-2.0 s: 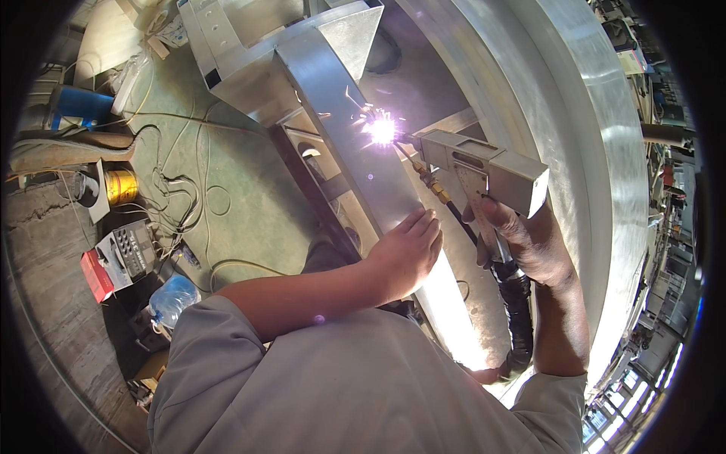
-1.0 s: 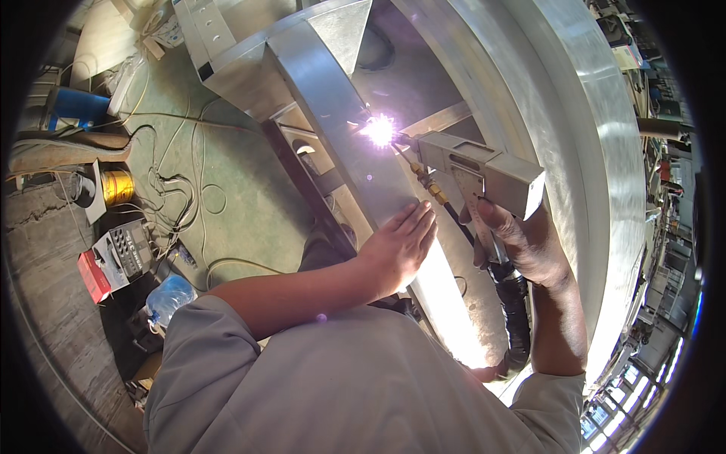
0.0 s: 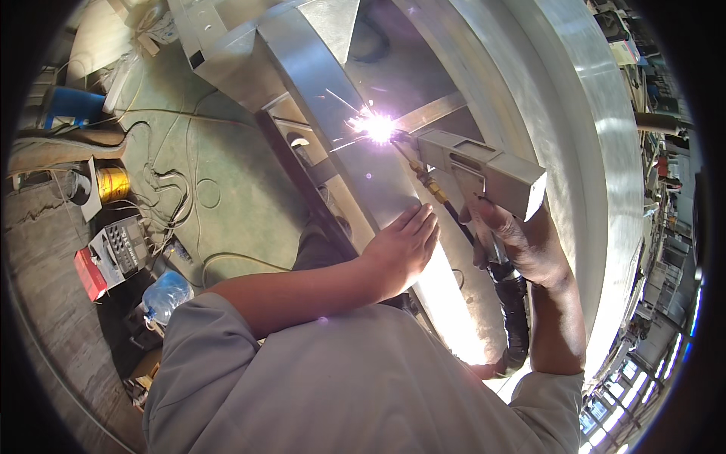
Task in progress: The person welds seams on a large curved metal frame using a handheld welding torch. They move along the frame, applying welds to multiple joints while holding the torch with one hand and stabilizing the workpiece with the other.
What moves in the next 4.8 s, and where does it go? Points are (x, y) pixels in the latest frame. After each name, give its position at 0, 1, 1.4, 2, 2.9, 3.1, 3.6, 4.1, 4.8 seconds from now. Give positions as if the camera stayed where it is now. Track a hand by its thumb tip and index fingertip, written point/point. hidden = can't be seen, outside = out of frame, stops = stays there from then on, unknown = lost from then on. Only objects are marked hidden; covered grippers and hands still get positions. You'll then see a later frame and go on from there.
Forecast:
handheld laser welding torch: (471, 176) (475, 198) (476, 208) (478, 218) (484, 232) (485, 234) (487, 242) (488, 249) (490, 260)
left hand: (416, 256)/(433, 225) (405, 272)/(434, 228) (404, 273)/(432, 227) (409, 284)/(440, 243) (411, 293)/(445, 250) (411, 291)/(445, 249) stops
right hand: (480, 208)/(489, 170) (482, 234)/(496, 186) (481, 243)/(502, 189) (481, 255)/(504, 203) (488, 268)/(494, 230) (489, 270)/(496, 233) (490, 277)/(502, 236) (490, 284)/(506, 243) (491, 295)/(516, 246)

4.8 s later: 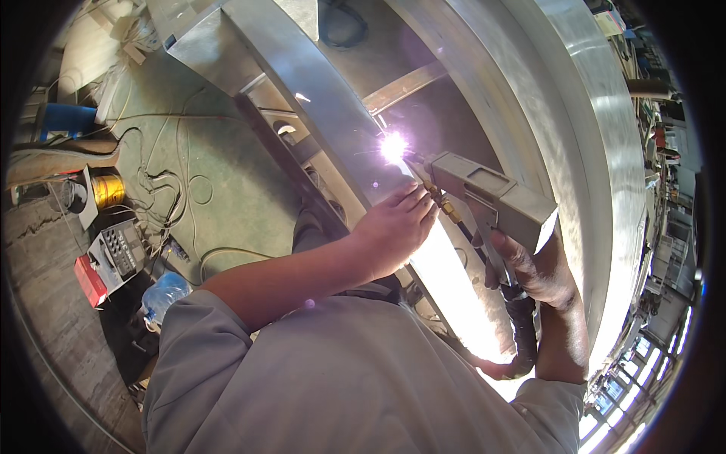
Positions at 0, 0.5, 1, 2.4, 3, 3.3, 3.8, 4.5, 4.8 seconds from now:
handheld laser welding torch: (482, 201) (484, 217) (484, 230) (487, 258) (488, 267) (489, 271) (488, 279) (524, 301) (512, 296)
left hand: (406, 254)/(432, 206) (427, 271)/(450, 239) (426, 266)/(448, 238) (417, 276)/(439, 243) (420, 288)/(441, 254) (412, 315)/(424, 283) (340, 288)/(343, 263) (297, 254)/(292, 237) (340, 267)/(340, 242)
right hand: (489, 238)/(510, 187) (494, 254)/(498, 214) (492, 267)/(498, 233) (496, 297)/(495, 259) (491, 305)/(500, 266) (490, 309)/(505, 262) (490, 324)/(510, 268) (521, 342)/(518, 314) (498, 336)/(504, 311)

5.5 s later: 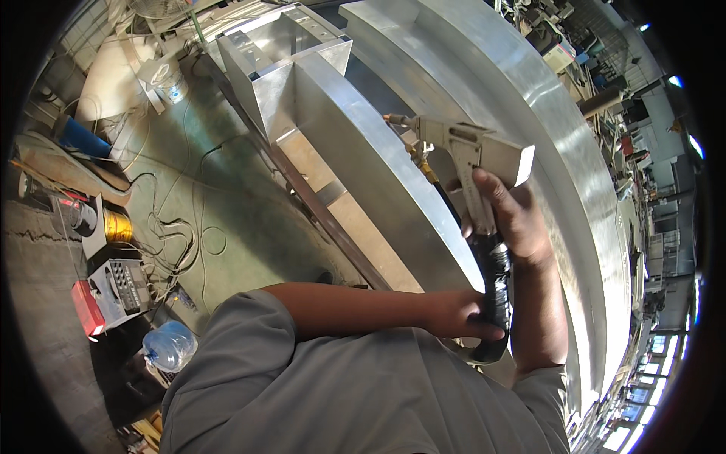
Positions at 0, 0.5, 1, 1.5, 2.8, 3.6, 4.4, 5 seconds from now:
handheld laser welding torch: (467, 159) (481, 162) (439, 133) (416, 129) (417, 132) (421, 139) (428, 148) (432, 154)
left hand: (500, 340)/(494, 333) (548, 313)/(536, 318) (522, 245)/(506, 253) (509, 229)/(492, 246) (509, 236)/(497, 253) (511, 244)/(499, 258) (515, 253)/(501, 268) (515, 261)/(503, 274)
right hand: (481, 171)/(463, 163) (501, 166)/(479, 173) (448, 131)/(436, 140) (424, 131)/(419, 144) (427, 133)/(422, 150) (430, 143)/(426, 160) (436, 151)/(433, 168) (441, 157)/(437, 175)

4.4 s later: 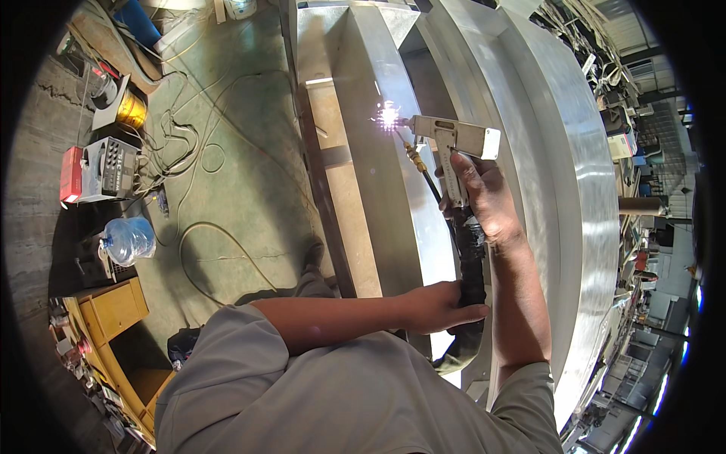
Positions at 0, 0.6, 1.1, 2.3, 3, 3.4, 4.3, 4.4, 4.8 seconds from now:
handheld laser welding torch: (448, 146) (450, 155) (451, 162) (454, 181) (456, 191) (457, 195) (458, 208) (458, 209) (458, 214)
left hand: (489, 309)/(467, 317) (486, 317)/(465, 324) (485, 322)/(464, 330) (483, 339)/(463, 338) (481, 348)/(465, 342) (481, 352)/(465, 346) (481, 361)/(463, 357) (480, 362)/(462, 357) (478, 366)/(463, 361)
right hand: (455, 152)/(445, 172) (457, 160)/(445, 180) (458, 170)/(447, 190) (461, 191)/(452, 212) (464, 201)/(451, 221) (465, 207)/(452, 227) (467, 224)/(453, 239) (467, 226)/(453, 241) (465, 232)/(452, 246)

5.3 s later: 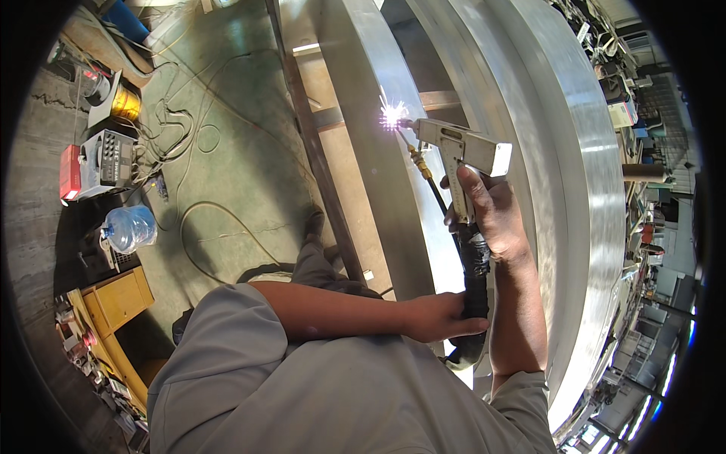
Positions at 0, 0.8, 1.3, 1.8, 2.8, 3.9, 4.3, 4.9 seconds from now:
handheld laser welding torch: (453, 157) (457, 170) (460, 180) (463, 189) (467, 204) (470, 223) (472, 228) (475, 239)
left hand: (488, 325)/(474, 323) (486, 335)/(475, 336) (487, 344)/(473, 347) (485, 350)/(471, 353) (478, 364)/(470, 363) (478, 377)/(469, 371) (476, 381)/(469, 373) (480, 387)/(467, 384)
right hand: (462, 167)/(449, 191) (465, 186)/(453, 205) (469, 197)/(455, 216) (471, 206)/(460, 227) (473, 225)/(464, 236) (479, 246)/(464, 253) (476, 252)/(474, 241) (481, 263)/(477, 249)

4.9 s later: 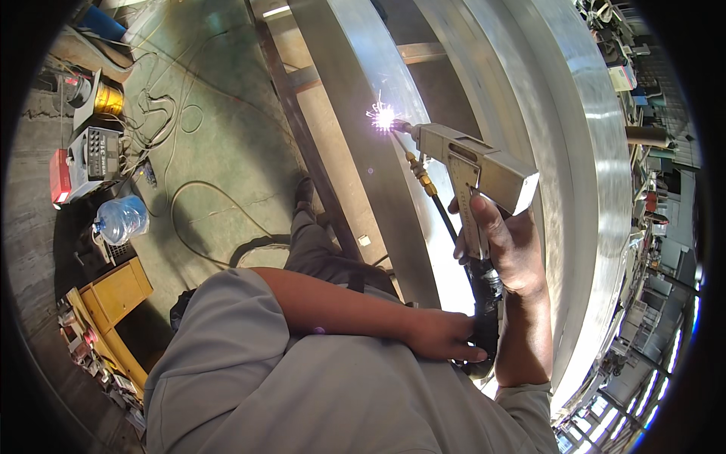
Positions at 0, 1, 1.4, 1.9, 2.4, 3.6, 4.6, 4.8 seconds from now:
handheld laser welding torch: (466, 176) (471, 193) (473, 201) (475, 211) (477, 220) (493, 252) (506, 133) (496, 118)
left hand: (486, 358)/(472, 354) (481, 371)/(464, 368) (483, 375)/(470, 370) (479, 379)/(471, 374) (472, 384)/(477, 384) (479, 401)/(476, 400) (521, 323)/(507, 321) (517, 307)/(503, 308)
right hand: (474, 197)/(470, 187) (477, 219)/(480, 199) (480, 230)/(482, 205) (480, 242)/(483, 220) (483, 249)/(482, 227) (500, 293)/(493, 263) (525, 149)/(505, 147) (511, 128)/(488, 147)

